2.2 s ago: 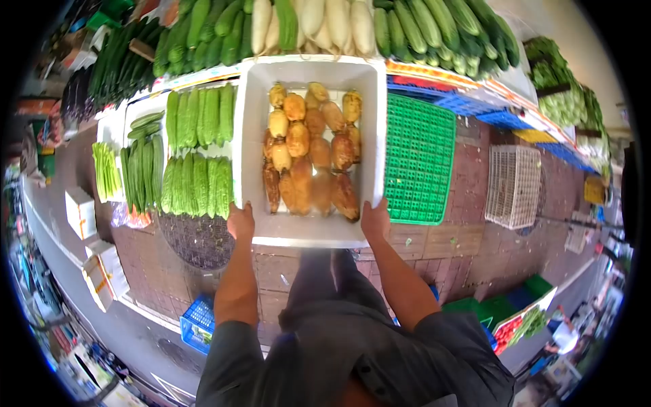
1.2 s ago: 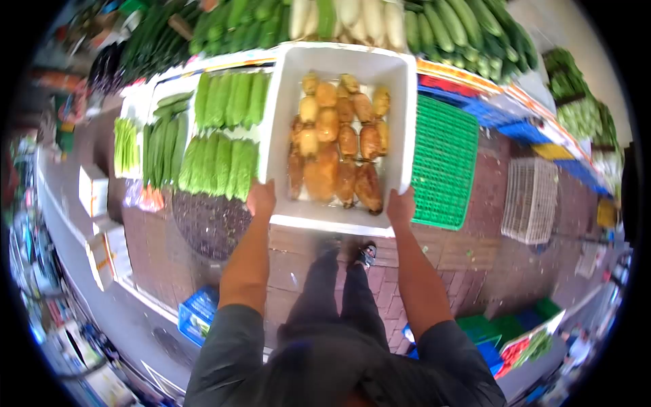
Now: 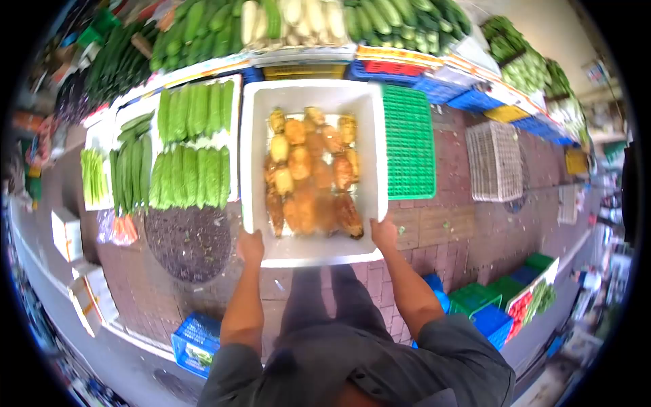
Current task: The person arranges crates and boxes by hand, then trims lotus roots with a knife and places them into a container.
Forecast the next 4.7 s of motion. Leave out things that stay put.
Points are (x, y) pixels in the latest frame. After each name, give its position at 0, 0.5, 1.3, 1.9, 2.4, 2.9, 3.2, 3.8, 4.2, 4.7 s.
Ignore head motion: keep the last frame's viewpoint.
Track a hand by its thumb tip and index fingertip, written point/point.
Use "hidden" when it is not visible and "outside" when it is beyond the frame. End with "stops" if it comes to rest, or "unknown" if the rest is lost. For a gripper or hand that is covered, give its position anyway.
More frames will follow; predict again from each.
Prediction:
white foam box of lotus roots: (314, 173) (319, 176) (389, 201) (459, 197) (464, 189) (471, 191) (469, 188) (459, 186) (455, 176) (446, 173)
left hand: (258, 231)/(241, 225) (273, 241)/(257, 239) (351, 249)/(343, 250) (443, 222)/(434, 216) (446, 214)/(433, 212) (453, 221)/(440, 220) (452, 220)/(438, 219) (440, 215)/(433, 217) (419, 223)/(424, 203) (418, 206)/(404, 209)
right hand: (372, 219)/(386, 216) (383, 220)/(391, 212) (435, 260)/(433, 259) (488, 253)/(485, 244) (495, 234)/(498, 236) (510, 237)/(518, 238) (437, 306)/(438, 304) (420, 343)/(420, 340) (483, 349)/(479, 347) (488, 353)/(488, 350)

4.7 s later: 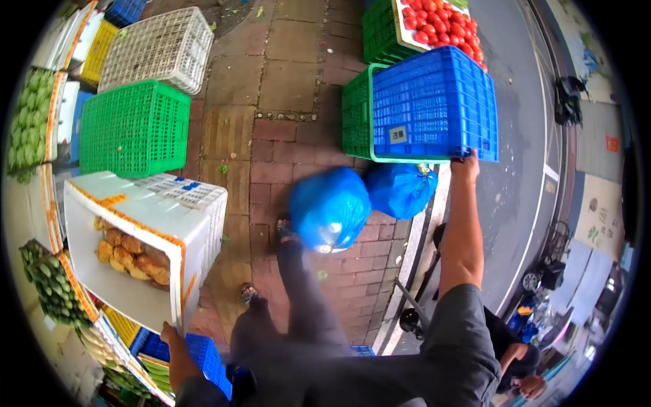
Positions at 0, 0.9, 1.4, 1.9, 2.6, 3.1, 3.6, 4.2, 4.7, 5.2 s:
white foam box of lotus roots: (134, 254) (127, 239) stops
empty blue plastic crate: (434, 107) (421, 276) hidden (142, 398) (184, 359) (162, 322) (165, 322) (165, 332) stops
left hand: (162, 320)/(169, 328) (177, 346)/(181, 343) (167, 400)/(164, 382) outside (222, 374)/(226, 367) (212, 344)/(215, 334) (195, 349)/(197, 348) (192, 356)/(193, 354) (243, 356)/(242, 355) (302, 377)/(303, 372)

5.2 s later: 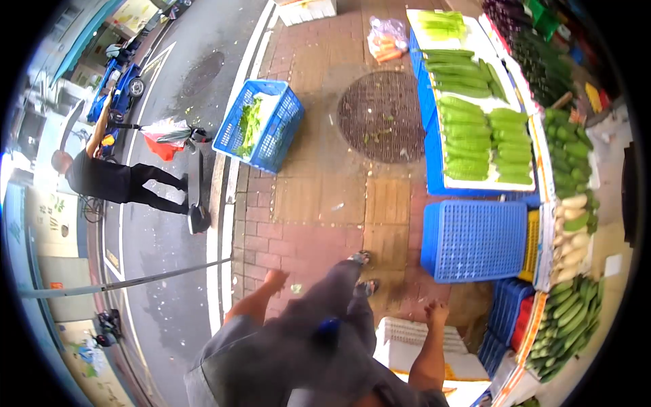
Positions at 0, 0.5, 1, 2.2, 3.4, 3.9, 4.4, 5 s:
left hand: (288, 274)/(287, 281) (275, 231)/(277, 235) (259, 164)/(263, 167) (273, 14)/(274, 18) outside outside outside outside
right hand: (437, 299)/(433, 301) (412, 256)/(411, 259) (383, 162)/(388, 165) (358, 12)/(359, 15) outside outside outside outside

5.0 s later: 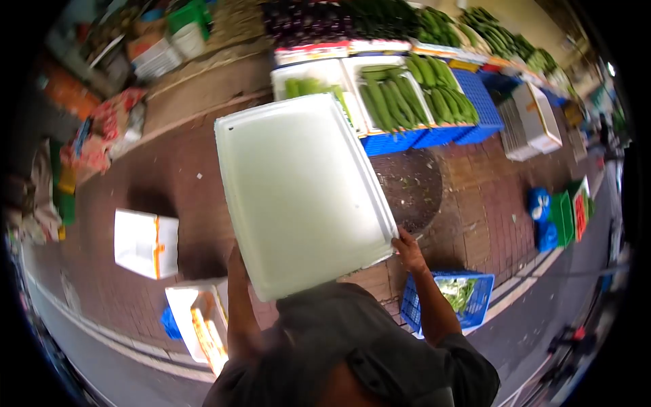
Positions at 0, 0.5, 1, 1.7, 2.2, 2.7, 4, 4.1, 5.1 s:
white foam lid: (303, 195) (458, 151) (515, 142) (502, 102) (488, 87) (478, 96) (478, 96) (481, 96) (486, 100)
left hand: (234, 241)/(246, 237) (414, 148)/(412, 150) (495, 141)/(490, 142) (494, 107)/(488, 110) (490, 105)/(486, 108) (488, 132)/(479, 127) (481, 119)/(478, 124) (486, 115)/(482, 119) (484, 110)/(480, 114)
right hand: (394, 241)/(391, 228) (481, 229)/(480, 226) (518, 201)/(511, 201) (515, 141)/(513, 143) (504, 123)/(504, 125) (498, 108)/(497, 111) (498, 112)/(499, 115) (501, 117)/(502, 119) (511, 117)/(514, 118)

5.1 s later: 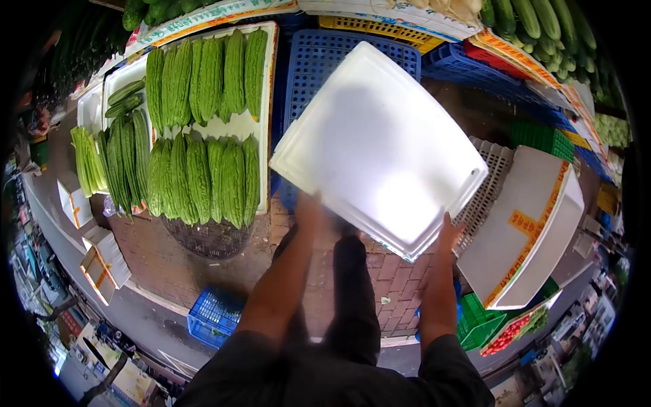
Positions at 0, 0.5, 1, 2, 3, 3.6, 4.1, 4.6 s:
white foam lid: (378, 151) (363, 139) (345, 119) (357, 121) stops
left hand: (320, 190)/(310, 191) (286, 174)/(275, 171) (281, 211)/(281, 215) (285, 219)/(290, 220) (475, 271)/(466, 261) (435, 336)/(434, 332) (430, 337)/(426, 333) (473, 332)/(468, 329)
right hand: (447, 215)/(459, 218) (369, 229)/(371, 227) (330, 219)/(331, 222) (415, 201)/(430, 189) (438, 339)/(433, 335) (440, 383)/(440, 376) (433, 363)/(434, 356) (539, 394)/(549, 376)

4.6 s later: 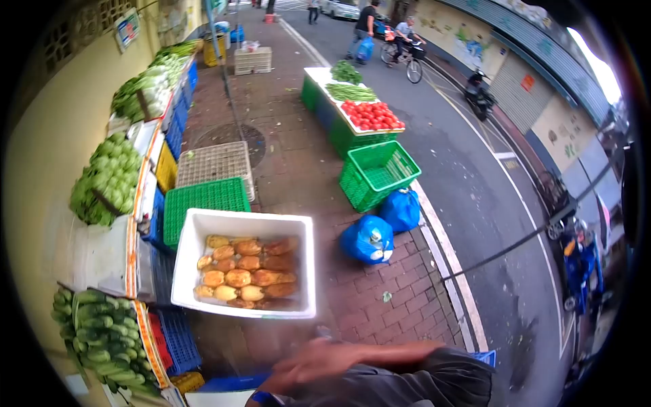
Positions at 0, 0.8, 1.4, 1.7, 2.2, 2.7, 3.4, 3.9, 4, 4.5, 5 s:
blue crate of leafy scraps: (482, 358) (482, 358) (482, 358) (482, 358) (464, 375) (454, 363) (394, 311) (364, 289) stops
blue-handled knife: hidden (365, 306) (428, 342) (454, 355) hidden hidden (357, 333) (376, 336) (387, 345) (362, 340) (353, 331)
left hand: (325, 349)/(328, 343) (360, 304)/(366, 306) (417, 345)/(409, 358) (409, 348)/(404, 350) (349, 370)/(345, 373) (328, 368)/(324, 371) (281, 302)/(278, 301) (279, 291)/(274, 293) (273, 288)/(268, 290) (270, 246)/(265, 239) (289, 242)/(284, 235)
right hand: (301, 378)/(281, 368) (383, 297)/(375, 300) (428, 348)/(423, 347) (451, 353)/(448, 357) (463, 364)/(463, 366) (447, 356)/(447, 359) (352, 337)/(356, 335) (369, 340)/(370, 340) (382, 348)/(382, 348) (356, 344)/(357, 344) (348, 334)/(348, 336)

